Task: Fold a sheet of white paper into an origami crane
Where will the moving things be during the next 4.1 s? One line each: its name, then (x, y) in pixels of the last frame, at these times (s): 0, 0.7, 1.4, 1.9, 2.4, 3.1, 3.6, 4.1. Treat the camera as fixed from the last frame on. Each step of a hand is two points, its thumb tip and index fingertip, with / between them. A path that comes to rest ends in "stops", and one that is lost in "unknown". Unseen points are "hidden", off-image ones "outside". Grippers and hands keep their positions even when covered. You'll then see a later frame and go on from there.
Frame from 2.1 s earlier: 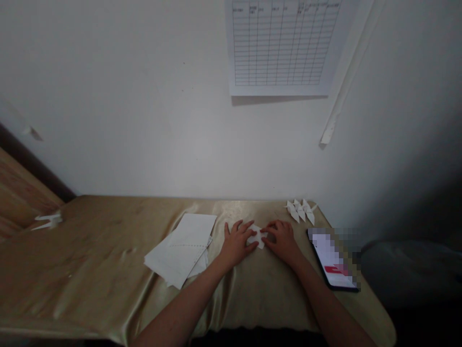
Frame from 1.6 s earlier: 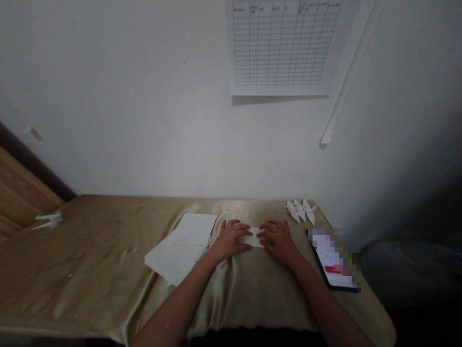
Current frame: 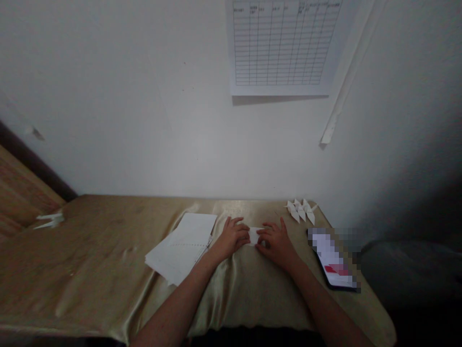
right hand: (257, 246)/(258, 245) (260, 241)/(260, 244) (260, 239)/(256, 236) (259, 238)/(255, 237) (260, 239)/(255, 234) (260, 238)/(257, 238) stops

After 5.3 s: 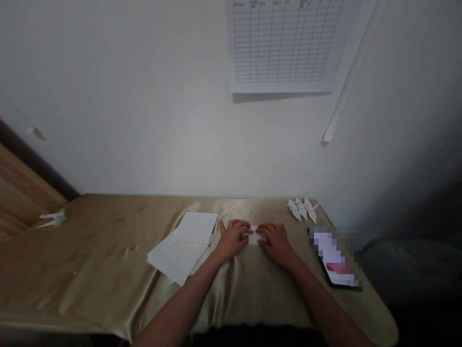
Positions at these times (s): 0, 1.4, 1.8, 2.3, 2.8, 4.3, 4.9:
left hand: (246, 238)/(253, 234) (259, 245)/(255, 231) (260, 247)/(255, 229) (260, 249)/(255, 229) (259, 247)/(253, 233) (254, 241)/(253, 235) (258, 251)/(253, 235)

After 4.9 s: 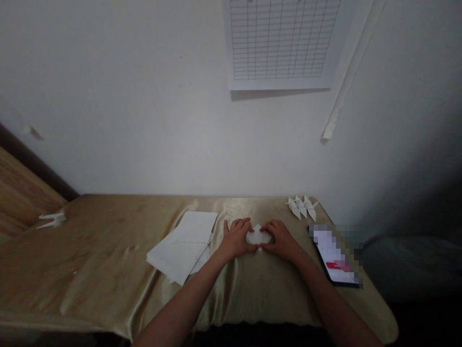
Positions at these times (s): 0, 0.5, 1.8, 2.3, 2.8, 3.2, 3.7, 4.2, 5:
small folded white paper: (258, 236) (257, 237) (258, 236) (265, 229) (265, 224) (264, 227) (258, 233) stops
left hand: (258, 249)/(253, 233) (257, 257)/(254, 235) (254, 238)/(257, 223) (255, 234)/(253, 216) (254, 232)/(251, 216) (253, 233)/(256, 227) (255, 237)/(257, 227) (256, 237)/(261, 231) (258, 251)/(260, 232)
right hand: (262, 246)/(261, 232) (261, 251)/(261, 231) (264, 234)/(263, 229) (271, 224)/(271, 224) (266, 231)/(269, 230) (271, 228)/(266, 227) (269, 230)/(264, 228) (269, 231)/(264, 230) (270, 233)/(265, 233)

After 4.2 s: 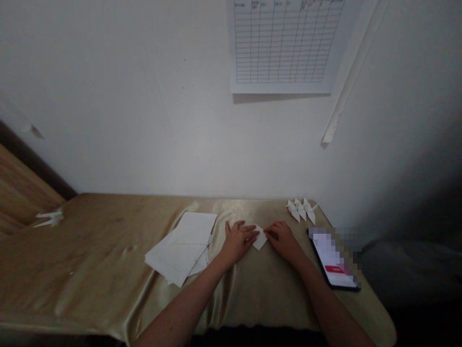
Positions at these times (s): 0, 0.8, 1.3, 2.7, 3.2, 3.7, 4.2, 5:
left hand: (256, 240)/(261, 233) (257, 253)/(259, 234) (256, 253)/(259, 237) (259, 251)/(257, 239) stops

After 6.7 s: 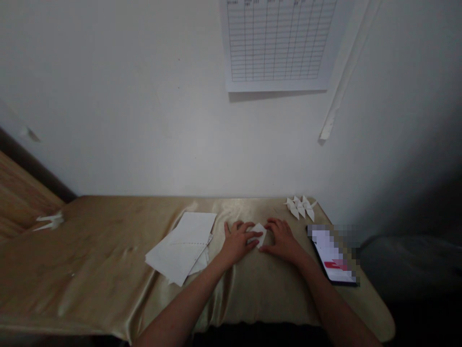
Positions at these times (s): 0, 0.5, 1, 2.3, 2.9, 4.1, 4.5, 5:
left hand: (257, 243)/(262, 235) (258, 243)/(262, 233) (257, 243)/(261, 231) (257, 243)/(257, 233) (251, 247)/(253, 235) (250, 234)/(250, 232) stops
right hand: (262, 247)/(264, 228) (265, 240)/(265, 228) (262, 245)/(265, 228) (265, 232)/(261, 226) (264, 240)/(257, 232) (262, 244)/(262, 244) (264, 243)/(263, 245) (266, 237)/(265, 238)

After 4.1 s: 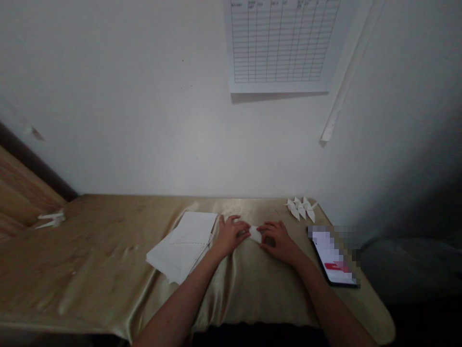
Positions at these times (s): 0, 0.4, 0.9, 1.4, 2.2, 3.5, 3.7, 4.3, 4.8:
right hand: (262, 245)/(262, 244) (264, 244)/(263, 246) (267, 238)/(265, 238) (262, 237)/(264, 237) (262, 233)/(263, 234) (258, 235)/(263, 235) (261, 235)/(264, 234) (270, 239)/(263, 235) (269, 239)/(262, 234)

